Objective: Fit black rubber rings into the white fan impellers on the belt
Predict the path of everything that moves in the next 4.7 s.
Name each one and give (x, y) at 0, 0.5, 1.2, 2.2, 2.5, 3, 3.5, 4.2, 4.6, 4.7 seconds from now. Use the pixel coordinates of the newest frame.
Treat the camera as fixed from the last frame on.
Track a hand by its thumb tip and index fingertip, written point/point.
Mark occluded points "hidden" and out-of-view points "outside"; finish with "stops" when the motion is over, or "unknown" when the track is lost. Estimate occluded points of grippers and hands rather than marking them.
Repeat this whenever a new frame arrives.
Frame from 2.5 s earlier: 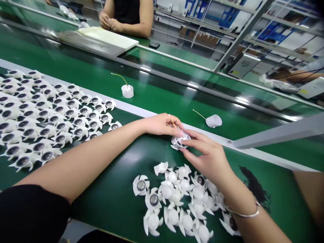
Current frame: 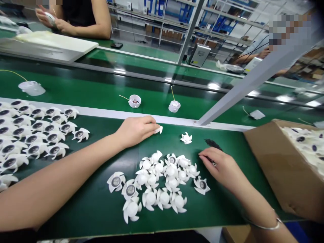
white fan housing with wire: (135, 101) (135, 101) (135, 101) (89, 99) (147, 119) (147, 133) (150, 129) (145, 129) (136, 134) (139, 134)
white fan impeller: (158, 130) (156, 135) (152, 136) (153, 133) (152, 134) hidden hidden (152, 138) hidden hidden
left hand: (154, 131)/(159, 129) (155, 140)/(159, 131) (152, 139)/(156, 123) (152, 138)/(154, 128) (153, 127)/(154, 121) (153, 126)/(156, 125) (151, 139)/(158, 123) (149, 146)/(159, 124) (151, 125)/(155, 117) (152, 130)/(156, 119)
right hand: (204, 157)/(199, 157) (189, 144)/(188, 147) (154, 135)/(159, 137) (92, 105)/(87, 95) (151, 124)/(154, 118) (156, 135)/(153, 132) (159, 135)/(160, 131) (159, 134)/(159, 130) (158, 141)/(153, 140) (157, 141)/(153, 140)

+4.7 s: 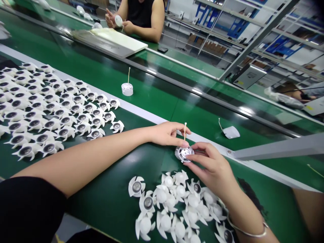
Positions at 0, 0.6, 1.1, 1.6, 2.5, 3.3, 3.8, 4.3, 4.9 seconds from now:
white fan housing with wire: (184, 153) (188, 161) (130, 83) stops
white fan housing with wire: (231, 132) (231, 132) (231, 132) (231, 132) (231, 132) (231, 132) (176, 108) (188, 151) (196, 157)
white fan impeller: (136, 186) (136, 186) (145, 174) (183, 152) (182, 152) (182, 152) (182, 150) hidden hidden
left hand: (188, 147)/(191, 136) (172, 171)/(167, 152) (148, 177)/(159, 164) (188, 154)/(185, 150) (177, 158)/(187, 146) (177, 157)/(185, 146) (179, 161)/(186, 143) (188, 140)/(185, 137) (188, 135)/(183, 133)
right hand: (189, 161)/(185, 158) (187, 163)/(186, 162) (252, 183)/(248, 182) (247, 198)/(241, 198) (185, 153)/(185, 156) (193, 138)/(189, 133) (177, 112)/(180, 106) (188, 157)/(186, 152) (188, 159)/(184, 153)

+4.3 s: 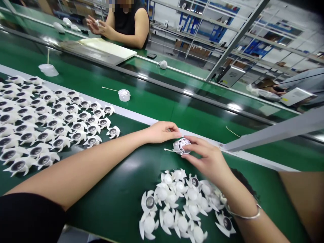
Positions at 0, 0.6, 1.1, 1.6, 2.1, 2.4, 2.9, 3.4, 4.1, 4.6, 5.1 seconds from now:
white fan housing with wire: (181, 146) (196, 151) (174, 98) stops
white fan housing with wire: (259, 141) (259, 141) (259, 141) (259, 141) (259, 141) (259, 141) (259, 141) (259, 141) (224, 151) (186, 154) (175, 148)
white fan impeller: (210, 162) (210, 162) (210, 162) (206, 160) (201, 157) (200, 156) (199, 155) (201, 157) (205, 156) hidden hidden
left hand: (182, 138)/(179, 136) (182, 133)/(177, 132) (189, 153)/(193, 146) (214, 166)/(220, 165) (214, 156)/(205, 151) (205, 168)/(204, 155) (202, 165)/(204, 155) (203, 168)/(205, 154) (210, 142)/(208, 142) (213, 153)/(212, 142) (209, 146)/(206, 137)
right hand: (184, 153)/(182, 149) (183, 155)/(180, 151) (256, 182)/(249, 177) (229, 190)/(225, 192) (225, 173)/(225, 177) (211, 157)/(210, 160) (207, 158)/(206, 161) (218, 138)/(213, 131) (233, 147)/(234, 149) (209, 163)/(208, 159) (205, 163)/(205, 160)

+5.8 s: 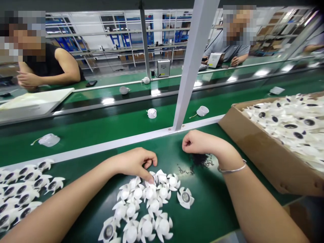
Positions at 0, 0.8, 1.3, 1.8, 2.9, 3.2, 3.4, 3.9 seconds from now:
white fan housing with wire: (202, 111) (202, 111) (202, 111) (202, 111) (202, 111) (202, 111) (202, 111) (160, 146)
white fan impeller: (152, 178) (155, 164) (155, 163) (154, 161) (155, 160) (155, 161) (155, 159) (153, 155)
left hand: (154, 186)/(154, 169) (157, 168)/(155, 158) (149, 170)/(155, 157) (156, 162)/(153, 156) (154, 170)/(156, 158) (155, 170)/(156, 158) (155, 168)/(156, 156) (150, 140)/(152, 140)

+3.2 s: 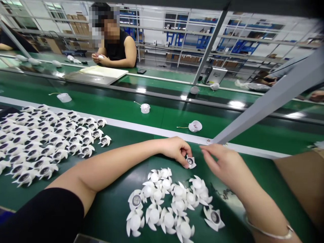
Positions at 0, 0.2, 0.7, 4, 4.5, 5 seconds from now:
white fan housing with wire: (195, 126) (195, 126) (206, 151) (153, 114) stops
left hand: (188, 170)/(190, 160) (189, 169)/(190, 159) (194, 141)/(191, 142) (188, 133)/(186, 131) (195, 162)/(206, 162) (199, 187)/(216, 183)
right hand: (203, 152)/(198, 149) (197, 135)/(188, 121) (207, 148)/(206, 147) unknown

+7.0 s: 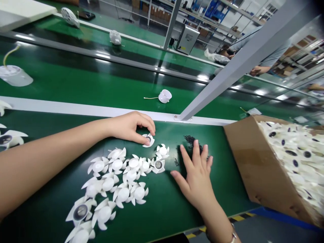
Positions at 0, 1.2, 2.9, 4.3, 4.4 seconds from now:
white fan housing with wire: (165, 96) (165, 96) (100, 88) (155, 131) (158, 136)
right hand: (176, 166)/(184, 147) (159, 136)/(158, 138) (102, 93)/(96, 92) (158, 140)/(153, 137) (161, 139)/(154, 135)

